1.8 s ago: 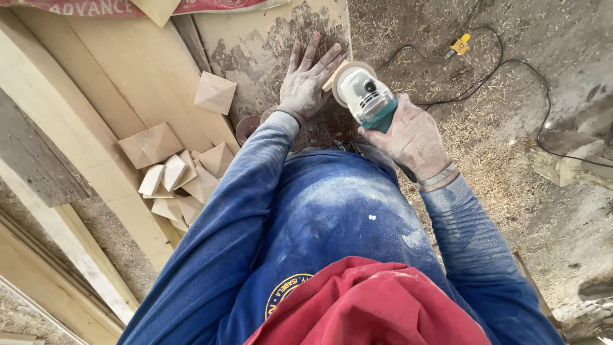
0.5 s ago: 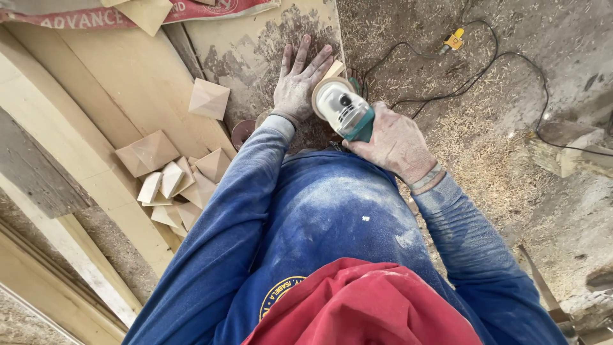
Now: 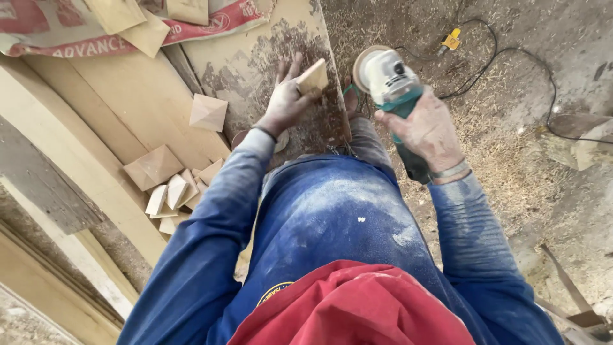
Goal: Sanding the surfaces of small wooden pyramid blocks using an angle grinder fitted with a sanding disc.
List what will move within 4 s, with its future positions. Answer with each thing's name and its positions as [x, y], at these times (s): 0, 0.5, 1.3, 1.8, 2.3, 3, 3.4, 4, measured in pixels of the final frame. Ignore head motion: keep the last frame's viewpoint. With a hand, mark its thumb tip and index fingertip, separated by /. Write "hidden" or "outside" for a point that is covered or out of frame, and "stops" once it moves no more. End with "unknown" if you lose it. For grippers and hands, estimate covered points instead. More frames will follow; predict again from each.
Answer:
teal angle grinder with sanding disc: [398, 101] [426, 106] [441, 87] [397, 54] [223, 92] [235, 76] [241, 73] [241, 73]
square wooden pyramid block: [312, 78] [313, 83] [273, 90] [273, 90] [273, 90] [315, 81] [319, 116] [344, 96]
left hand: [319, 91]/[323, 70] [302, 99]/[311, 92] [372, 162]/[374, 116] [356, 161]/[347, 107] [268, 145]/[245, 130] [255, 124]/[222, 119] [275, 112]/[270, 107] [319, 94]/[336, 98]
right hand: [376, 116]/[406, 94] [403, 119]/[429, 101] [443, 89]/[434, 64] [403, 49]/[381, 50] [252, 87]/[251, 83] [311, 96]/[313, 92] [319, 134]/[316, 123] [357, 68]/[350, 96]

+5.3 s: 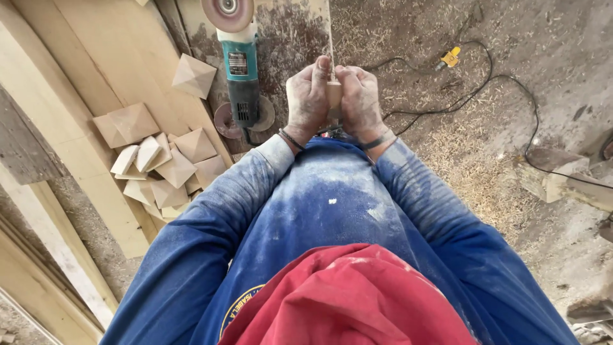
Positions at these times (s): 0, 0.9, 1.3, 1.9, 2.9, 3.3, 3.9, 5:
teal angle grinder with sanding disc: [239, 58] [239, 58] [239, 58] [239, 58] [239, 58] [239, 58] [239, 58] [414, 76]
square wooden pyramid block: [334, 97] [347, 111] [347, 114] [363, 116] [357, 115] [360, 119] [334, 108] [309, 92]
left hand: [326, 64]/[331, 87] [345, 77]/[344, 94] [346, 87]/[339, 102] [358, 136]/[354, 113] [349, 134]/[347, 111] [351, 134]/[350, 110] [329, 103]/[326, 94] [382, 148]/[376, 97]
right hand: [344, 71]/[337, 83] [362, 72]/[352, 86] [356, 80]/[350, 90] [395, 74]/[381, 99] [402, 108]/[384, 123] [391, 106]/[371, 117] [391, 110]/[386, 113] [423, 89]/[384, 68]

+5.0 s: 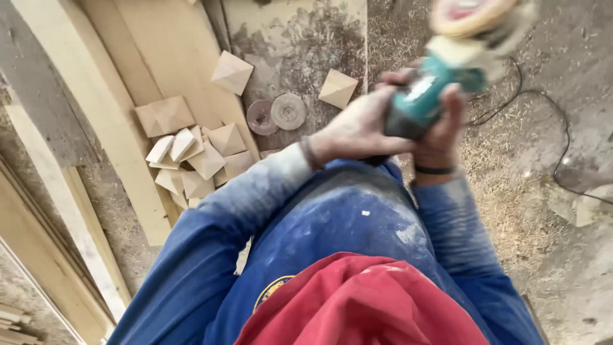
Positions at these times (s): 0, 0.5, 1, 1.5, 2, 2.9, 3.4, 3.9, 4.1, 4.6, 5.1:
teal angle grinder with sanding disc: [441, 77] [515, 126] [517, 136] [441, 125] [371, 114] [365, 111] [403, 98] [383, 118] [365, 117] [367, 98] [357, 105]
square wooden pyramid block: [338, 88] [338, 88] [328, 94] [342, 77] [352, 71] [357, 70] [352, 69] [334, 77] [333, 77] [332, 78] [334, 73]
left hand: [404, 149]/[399, 97] [427, 191]/[458, 160] [377, 130]/[375, 98] [335, 91]/[336, 78] [344, 85]/[353, 60] [343, 86]/[352, 59] [345, 84]/[351, 58] [340, 89]/[340, 55] [337, 88]/[339, 57] stops
right hand: [452, 91]/[411, 68] [546, 141]/[507, 116] [553, 133]/[517, 120] [437, 136]/[453, 118] [363, 139]/[396, 118] [357, 137]/[392, 113] [386, 121]/[426, 109] [370, 141]/[404, 118] [355, 142]/[390, 119] [359, 123]/[395, 104] [353, 131]/[388, 109]

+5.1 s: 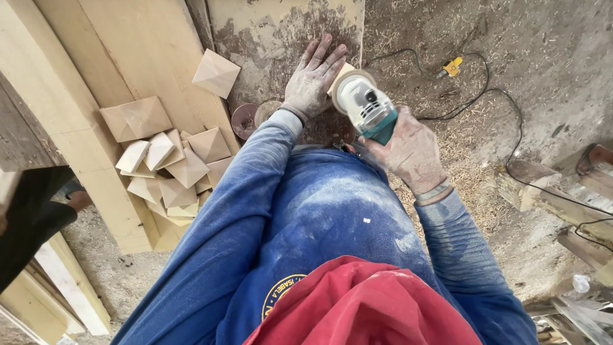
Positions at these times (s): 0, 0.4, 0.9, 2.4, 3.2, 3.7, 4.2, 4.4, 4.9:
teal angle grinder with sanding disc: [375, 119] [365, 124] [404, 106] [426, 134] [438, 136] [446, 126] [451, 118] [453, 120] [454, 121]
square wooden pyramid block: [341, 76] [345, 72] [340, 78] [344, 69] [317, 77] [310, 75] stops
square wooden pyramid block: [216, 74] [216, 74] [216, 74] [216, 74] [216, 74] [216, 74] [216, 74] [216, 74] [208, 83]
left hand: [338, 89]/[343, 56] [338, 88]/[342, 55] [342, 87]/[342, 57] [330, 79]/[328, 64] [301, 88]/[293, 70] [166, 166]/[140, 169] [156, 198]/[153, 218] [162, 168]/[150, 194] [215, 79]/[164, 91]
right hand: [361, 141]/[397, 121] [358, 143]/[391, 121] [382, 126]/[418, 109] [419, 137]/[431, 119] [431, 138]/[440, 119] [438, 129]/[446, 106] [445, 121]/[450, 98] [447, 121]/[453, 99] [451, 122]/[455, 103]

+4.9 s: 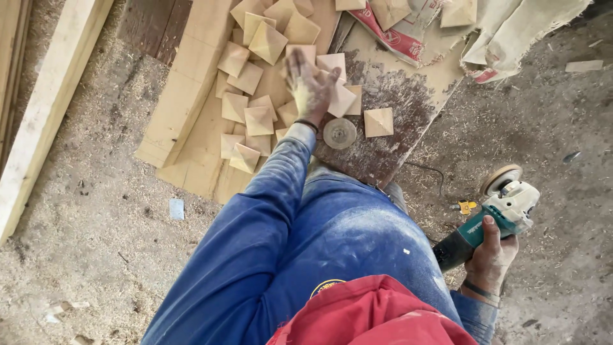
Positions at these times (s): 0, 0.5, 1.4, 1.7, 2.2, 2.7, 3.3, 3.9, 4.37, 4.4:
teal angle grinder with sanding disc: [488, 220] [490, 222] [489, 216] [493, 227] [497, 231] [502, 232] [497, 246] [501, 249] [494, 253] [493, 251]
square wooden pyramid block: [378, 122] [378, 122] [378, 122] [378, 122] [378, 122] [378, 122] [378, 122] [378, 122] [413, 141] [414, 142]
square wooden pyramid block: [331, 67] [400, 53] stops
left hand: [336, 70]/[293, 49] [227, 135]/[199, 133] [317, 88]/[295, 69] [273, 67]/[259, 56] [276, 36]/[242, 31] [324, 26]/[305, 1] outside [420, 90]/[425, 61] [425, 156]/[439, 128] [427, 156]/[438, 128]
right hand: [489, 218]/[495, 208] [491, 218]/[496, 211] [490, 214]/[496, 206] [492, 225]/[502, 216] [495, 228]/[503, 220] [498, 231]/[505, 224] [495, 244]/[501, 236] [502, 245]/[506, 238] [488, 247]/[499, 242] [488, 245]/[499, 240]

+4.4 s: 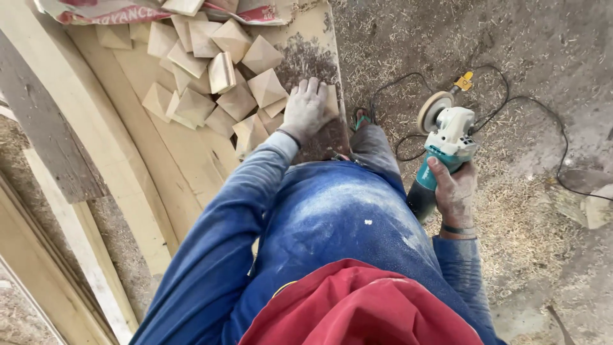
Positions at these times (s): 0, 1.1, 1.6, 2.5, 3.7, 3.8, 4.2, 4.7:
teal angle grinder with sanding disc: [442, 158] [342, 141] [334, 152] [329, 151] [330, 153] [336, 154] [335, 151] [330, 147]
square wooden pyramid block: [329, 102] [302, 139] [302, 139] [303, 143] stops
left hand: [334, 116]/[323, 86] [288, 164]/[283, 146] [286, 164]/[281, 143] [287, 167]/[283, 143] stops
right hand: [430, 158]/[441, 142] [345, 165]/[357, 136] [337, 172]/[347, 142] [334, 173]/[346, 143] [335, 173]/[346, 144] [341, 174]/[351, 146] [343, 171]/[350, 142] [336, 166]/[344, 139]

